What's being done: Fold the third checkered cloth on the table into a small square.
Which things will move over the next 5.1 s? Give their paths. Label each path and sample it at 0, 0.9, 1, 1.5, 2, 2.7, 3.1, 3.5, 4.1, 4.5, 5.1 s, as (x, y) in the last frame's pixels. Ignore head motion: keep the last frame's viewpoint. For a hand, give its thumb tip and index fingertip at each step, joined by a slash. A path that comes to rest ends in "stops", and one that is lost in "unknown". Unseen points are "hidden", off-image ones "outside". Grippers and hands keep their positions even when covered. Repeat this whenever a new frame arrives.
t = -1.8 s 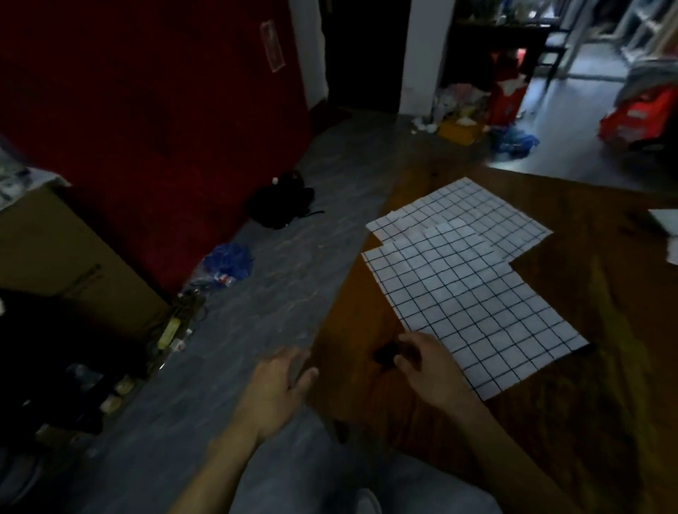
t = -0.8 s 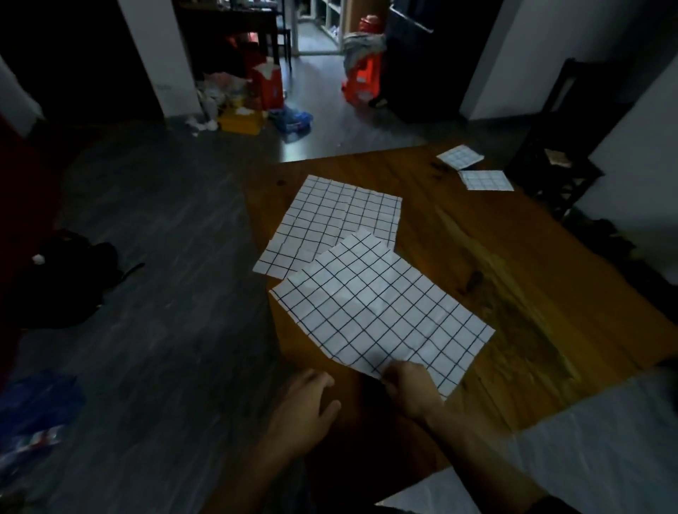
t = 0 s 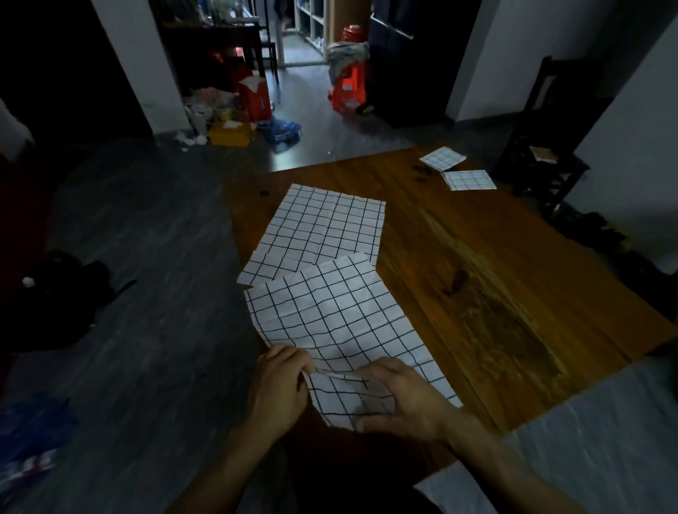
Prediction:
white checkered cloth: (339, 331) (359, 354) (370, 360) (410, 384) (396, 359) (355, 350) (355, 350) (352, 349) (361, 350) stops
left hand: (300, 385)/(314, 377) (319, 397)/(318, 384) (333, 406)/(330, 384) (357, 444)/(365, 445) (332, 381)/(334, 382) (294, 351)/(277, 343) (323, 403)/(320, 392) (327, 424)/(328, 402) (323, 438)/(327, 406) (336, 430)/(338, 404) (348, 436)/(350, 421)
right hand: (358, 427)/(354, 369) (445, 404)/(440, 399) (453, 407)/(448, 401) (486, 404)/(486, 405) (446, 321)/(444, 319) (392, 330)/(384, 312) (422, 366)/(416, 347) (434, 386)/(431, 361) (435, 375)/(432, 343) (424, 363)/(416, 338) (371, 394)/(369, 390)

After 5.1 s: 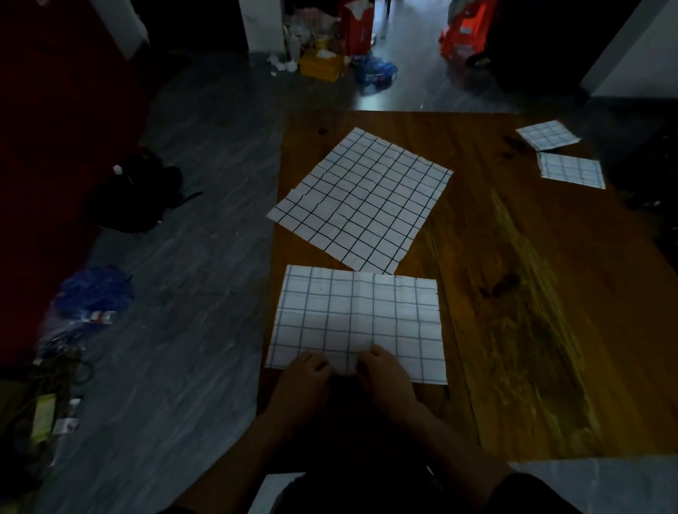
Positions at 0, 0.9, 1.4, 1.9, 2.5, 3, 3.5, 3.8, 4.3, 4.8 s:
white checkered cloth: (358, 321) (357, 322) (356, 319) (356, 319) (380, 334) (389, 384) (307, 388) (273, 392) (287, 388) (341, 402)
left hand: (321, 398)/(328, 385) (286, 376)/(293, 362) (321, 384)/(330, 366) (346, 394)/(353, 378) (368, 367)/(365, 354) (353, 344)/(346, 340) (302, 332)/(319, 321) (274, 346)/(294, 336) (271, 356)/(278, 355) (292, 336)/(296, 342)
right hand: (357, 367)/(357, 363) (429, 371)/(420, 364) (388, 386)/(393, 353) (392, 388)/(396, 354) (428, 369)/(422, 359) (376, 451)/(381, 425) (352, 342)/(346, 340) (309, 355)/(308, 347) (323, 370)/(323, 368) (375, 349)/(370, 350)

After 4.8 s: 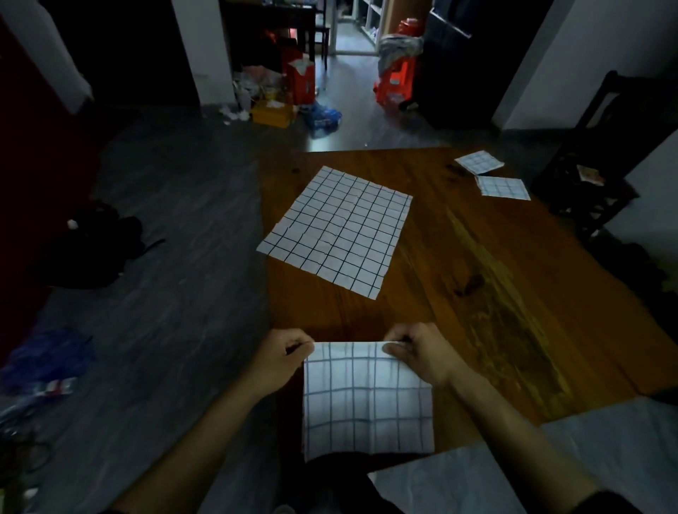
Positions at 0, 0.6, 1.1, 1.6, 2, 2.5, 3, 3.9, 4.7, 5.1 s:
white checkered cloth: (367, 399) (358, 376) (354, 377) (356, 378) (357, 379) (352, 379) (346, 374) (354, 295) (343, 361) (341, 357)
left hand: (312, 347)/(317, 352) (340, 363)/(339, 335) (342, 381)/(330, 336) (318, 373)/(310, 348) (311, 368)/(308, 343) (312, 353)/(312, 347) (320, 340)/(321, 330) (326, 284)/(323, 281) (329, 387)/(328, 386) (317, 366)/(314, 345)
right hand: (387, 346)/(383, 348) (376, 365)/(373, 337) (361, 368)/(362, 329) (380, 360)/(388, 321) (377, 361)/(383, 322) (365, 357)/(368, 321) (327, 340)/(328, 342) (392, 280)/(388, 275) (381, 394)/(371, 380) (375, 374)/(372, 357)

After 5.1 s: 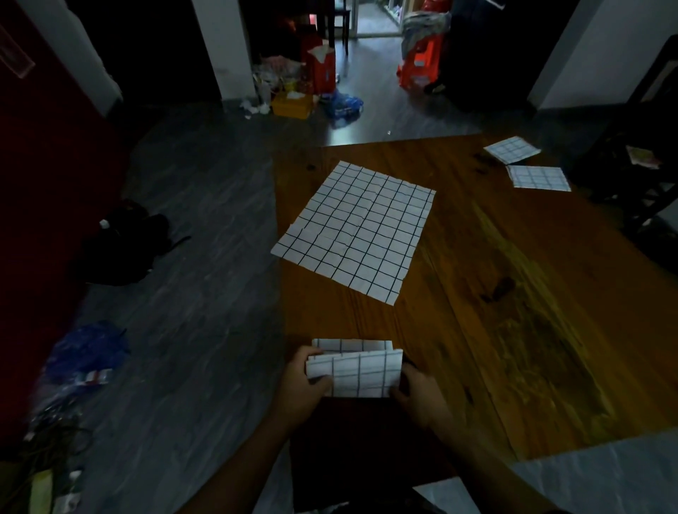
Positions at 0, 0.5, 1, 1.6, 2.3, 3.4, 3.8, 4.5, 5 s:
white checkered cloth: (355, 370) (355, 366) (354, 367) (354, 368) (357, 366) (407, 387) (554, 445) outside outside
left hand: (330, 380)/(326, 357) (335, 392)/(342, 387) (329, 444)/(342, 415) (320, 416)/(327, 410) (325, 388)/(333, 370) (379, 362)/(379, 348) (511, 397)/(522, 388) outside outside
right hand: (391, 388)/(389, 369) (381, 388)/(374, 374) (362, 425)/(364, 394) (394, 420)/(390, 400) (391, 414)/(387, 397) (444, 391)/(449, 396) (631, 467)/(643, 475) outside outside

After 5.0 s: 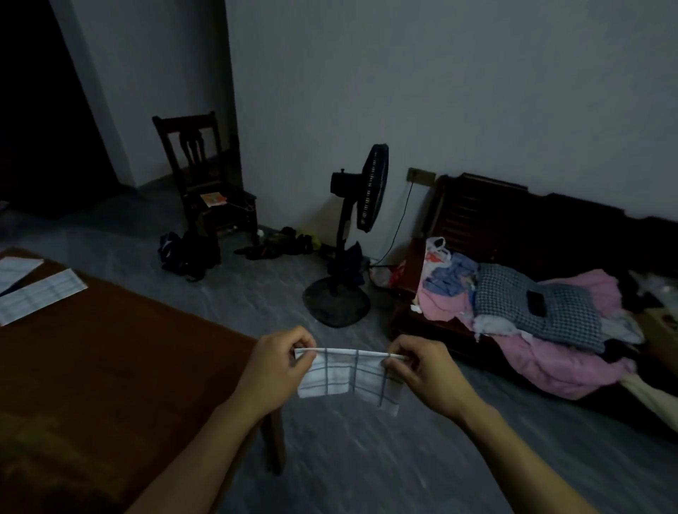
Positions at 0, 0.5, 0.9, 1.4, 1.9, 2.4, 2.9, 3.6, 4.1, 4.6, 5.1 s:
white checkered cloth: (350, 375) (337, 317) (347, 265) (316, 228) (255, 203) (204, 215) (168, 247) (87, 308) (64, 326) (67, 338) (58, 331)
left hand: (313, 353)/(313, 354) (308, 296)/(308, 295) (331, 238)/(330, 239) (300, 205)/(300, 204) (240, 181)/(241, 180) (191, 193)/(191, 191) (147, 230)/(148, 227) (45, 295)/(40, 295) (28, 319)/outside (79, 316)/(36, 331) (58, 319)/(18, 335)
right hand: (387, 362)/(391, 366) (361, 296)/(363, 298) (372, 244)/(373, 245) (335, 204)/(336, 204) (267, 184)/(269, 184) (207, 191)/(209, 190) (166, 218)/(171, 214) (80, 276)/(86, 274) (53, 291)/(20, 300) (77, 303)/(46, 316) (55, 294)/(24, 304)

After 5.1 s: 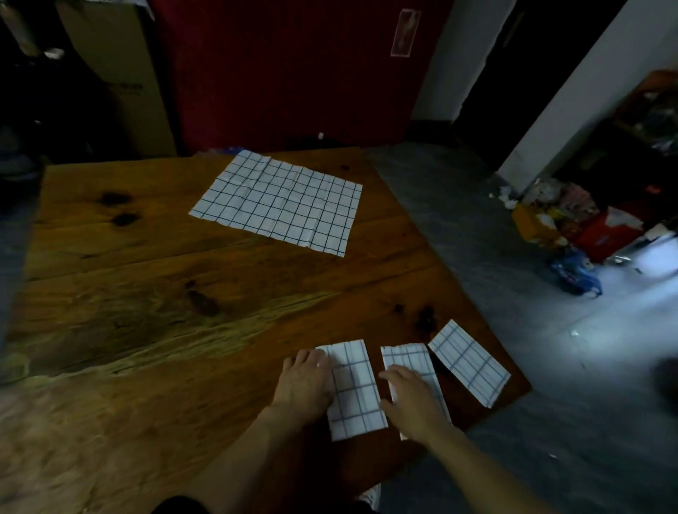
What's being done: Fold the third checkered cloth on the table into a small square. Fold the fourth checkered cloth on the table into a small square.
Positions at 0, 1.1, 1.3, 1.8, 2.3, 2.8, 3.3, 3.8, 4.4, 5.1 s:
left hand: (332, 389)/(332, 353) outside outside outside outside outside outside outside (18, 53)/(41, 50) (111, 48)/(129, 46)
right hand: (378, 398)/(379, 367) outside/(173, 488) outside outside outside outside outside outside (47, 62)/(87, 75) (124, 72)/(147, 72)

